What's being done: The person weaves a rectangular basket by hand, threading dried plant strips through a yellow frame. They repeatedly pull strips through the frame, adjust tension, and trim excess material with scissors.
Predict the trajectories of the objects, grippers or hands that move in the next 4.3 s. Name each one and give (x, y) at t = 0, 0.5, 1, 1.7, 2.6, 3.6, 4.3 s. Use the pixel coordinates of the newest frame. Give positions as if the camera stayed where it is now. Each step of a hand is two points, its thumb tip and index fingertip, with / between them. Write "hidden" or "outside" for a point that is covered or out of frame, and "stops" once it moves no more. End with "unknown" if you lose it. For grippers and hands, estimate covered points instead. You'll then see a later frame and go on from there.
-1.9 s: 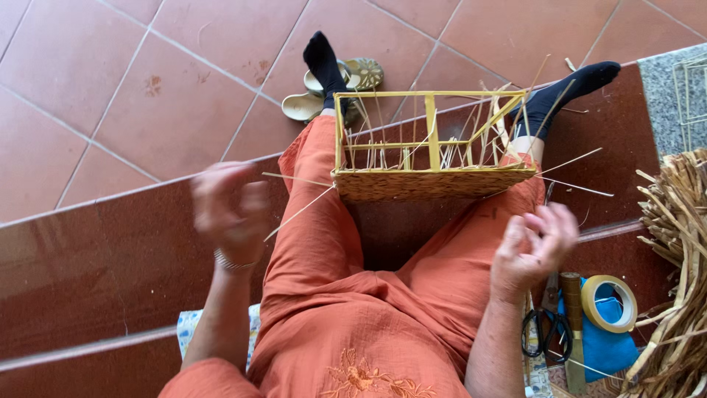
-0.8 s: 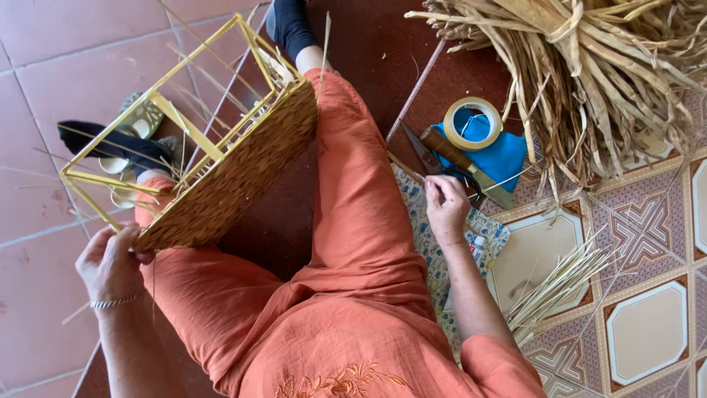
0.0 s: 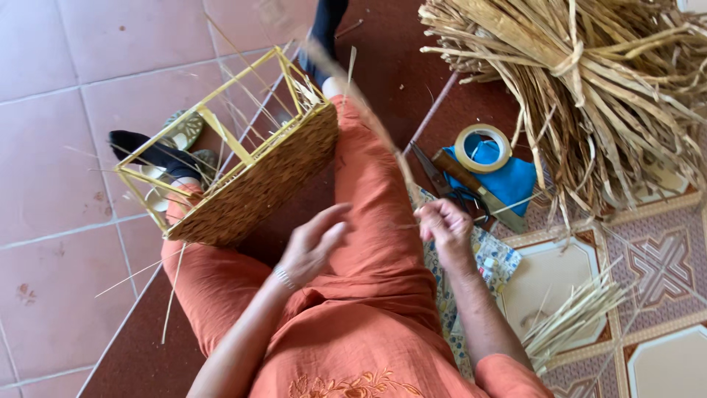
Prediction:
thick dried plant strip: (370, 119) (331, 158) (441, 208) (451, 203) stops
large pale bundle of dried stalks: (580, 77) (580, 77) (580, 77) outside (595, 39) stops
small brown tied bundle of dried stalks: hidden hidden hidden (531, 117) (530, 107) (491, 139) (490, 125)
left hand: (342, 225)/(347, 206) (338, 166)/(344, 160) (407, 196)/(404, 186) (372, 220)/(379, 217) (374, 202)/(380, 202) (364, 215)/(371, 213) (262, 185)/(251, 165)
right hand: (424, 210)/(422, 218) (422, 247)/(423, 247) (541, 171)/(547, 166) (645, 31)/outside (460, 77)/(490, 25) (482, 108)/(482, 106) (566, 107)/(560, 112)

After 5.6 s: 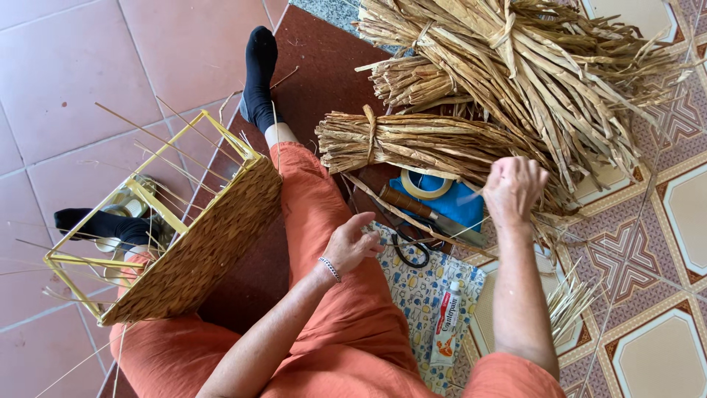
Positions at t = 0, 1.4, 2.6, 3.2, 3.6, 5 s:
yellow-framed woven basket: (173, 227) (173, 227) (181, 199) (195, 192) (201, 188) (191, 197)
thin dried plant strip: (477, 193) (293, 234) (263, 275) (277, 263) (287, 264) (281, 265)
left hand: (374, 234)/(371, 214) (281, 222)/(286, 218) (186, 260)/(186, 254) (186, 258)/(196, 249) (191, 255)/(199, 249) (187, 262)/(189, 261)
right hand: (502, 161)/(500, 168) (444, 210)/(427, 192) (176, 270)/(161, 267) (194, 267)/(170, 267) (206, 266)/(181, 261) (174, 275)/(161, 269)

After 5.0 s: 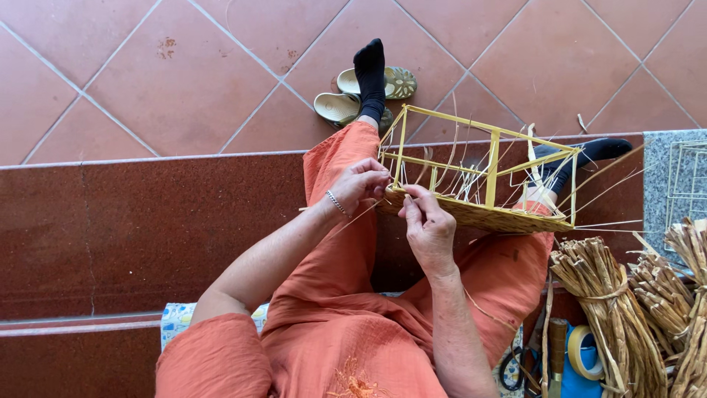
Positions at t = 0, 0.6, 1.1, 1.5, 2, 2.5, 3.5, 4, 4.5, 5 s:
yellow-framed woven basket: (481, 174) (481, 175) (482, 177) (481, 177) (488, 174) (495, 174) (492, 170) (489, 177) stops
thin dried plant strip: (464, 290) (409, 198) (452, 285) (430, 247) (460, 262) (489, 274) (512, 274) (447, 249) (440, 248) (439, 248)
black-handled scissors: (524, 356) (524, 356) (524, 356) (524, 356) (524, 356) (524, 356) (524, 356) (524, 356) (524, 356) (538, 341)
left hand: (384, 174)/(383, 174) (381, 199)/(380, 192) (389, 197)/(385, 187) (385, 197)/(386, 181) (402, 190)/(411, 183) (408, 196)/(417, 188) (412, 202)/(422, 190) (489, 279)/(495, 277) (480, 275)/(479, 270) (479, 274)/(479, 271)
right hand: (406, 199)/(407, 185) (406, 206)/(412, 203) (398, 218)/(401, 226) (410, 229)/(410, 230) (477, 288)/(477, 283) (518, 311)/(520, 314) (558, 312)/(563, 304) (513, 318)/(515, 313) (516, 345)/(523, 335) (501, 345)/(522, 344)

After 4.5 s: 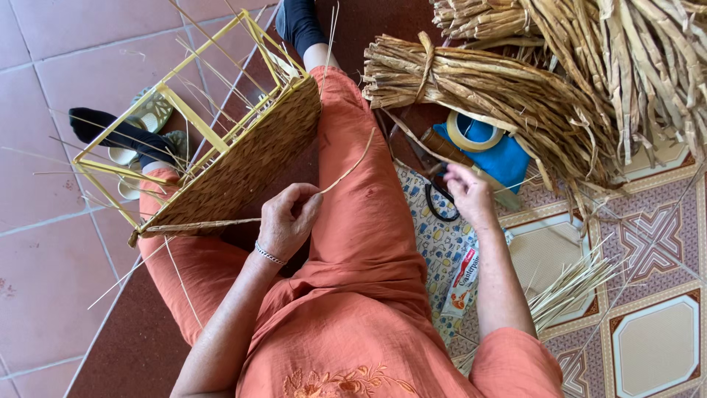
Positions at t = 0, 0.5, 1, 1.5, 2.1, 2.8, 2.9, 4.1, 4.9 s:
thin dried plant strip: (260, 219) (261, 219) (270, 211) (263, 213) (269, 213) (229, 235) (223, 244) (247, 215) (104, 196)
black-handled scissors: (433, 179) (432, 178) (452, 260) (343, 260) (355, 247) (444, 203) (441, 211) (388, 225) (388, 225)
left hand: (318, 197)/(316, 193) (318, 196)/(316, 194) (322, 184)/(321, 183) (318, 183)/(317, 183) (327, 190)/(325, 189) (334, 273)/(333, 266) (327, 288)/(325, 282) (196, 231)/(178, 222) (61, 181)/(47, 172)
right hand: (451, 184)/(450, 170) (442, 196)/(452, 179) (494, 277)/(469, 229) (402, 270)/(382, 229) (390, 253)/(382, 223) (450, 220)/(466, 194) (449, 207)/(462, 184) (198, 240)/(187, 229) (187, 223)/(181, 222)

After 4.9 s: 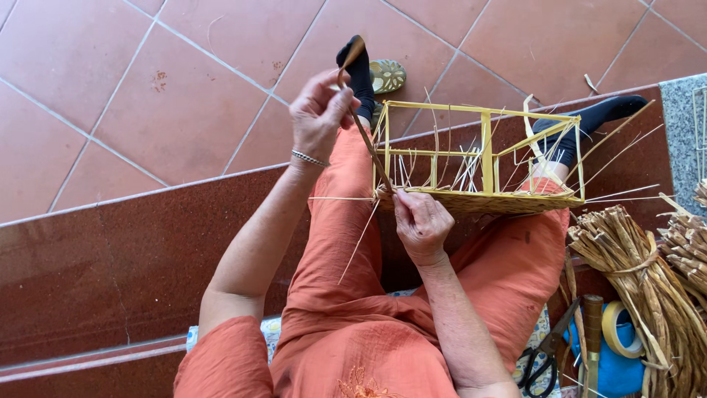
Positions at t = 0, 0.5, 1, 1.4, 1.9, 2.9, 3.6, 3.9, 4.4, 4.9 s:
thin dried plant strip: (358, 122) (337, 102) (378, 155) (378, 151) (405, 163) (394, 159) (407, 218) (405, 197) (402, 199) (436, 215)
left hand: (348, 88)/(346, 73) (327, 76)/(331, 61) (394, 167)/(392, 162) (397, 175)/(397, 163) (401, 177)/(403, 168) (399, 184)/(401, 176) (392, 180)/(396, 168) (383, 192)/(397, 172) (393, 189)/(393, 182) (382, 183)/(386, 167)
right hand: (396, 195)/(400, 194) (396, 197)/(399, 189) (397, 201)/(400, 188) (397, 204)/(399, 187) (402, 203)/(400, 187) (405, 193)/(411, 189) (414, 254)/(422, 252) (402, 227)/(408, 210) (401, 210)/(404, 210) (445, 225)/(443, 209)

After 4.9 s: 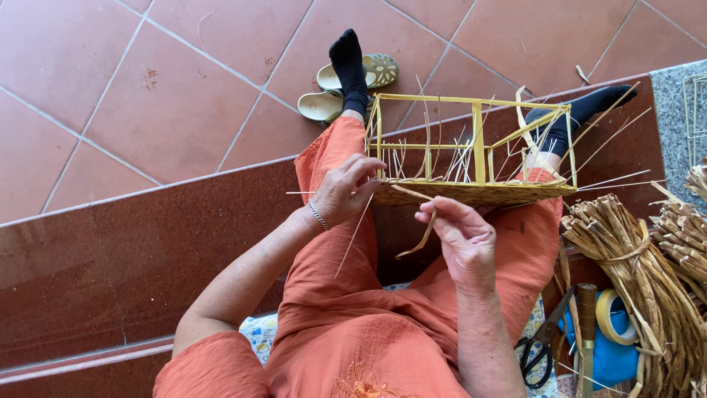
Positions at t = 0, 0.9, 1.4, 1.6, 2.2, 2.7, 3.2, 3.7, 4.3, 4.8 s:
thin dried plant strip: (431, 212) (408, 180) (372, 175) (375, 165) (404, 163) (428, 186) (409, 183) (388, 175) (386, 176) (388, 183)
left hand: (378, 182)/(382, 165) (379, 180)/(386, 151) (373, 162)/(384, 146) (386, 151)/(394, 148) (398, 175)/(405, 171) (405, 181)/(397, 175) (401, 184)/(399, 183) (395, 177)/(395, 175) (394, 177)/(394, 174) (399, 173)/(399, 172)
right hand: (440, 222)/(438, 206) (412, 188)/(422, 177) (411, 204)/(410, 198) (409, 203)/(412, 188) (407, 209)/(413, 189) (409, 209)/(414, 189) (398, 192)/(407, 193) (398, 191)/(403, 194) (395, 190)/(403, 190) (415, 217)/(417, 221)

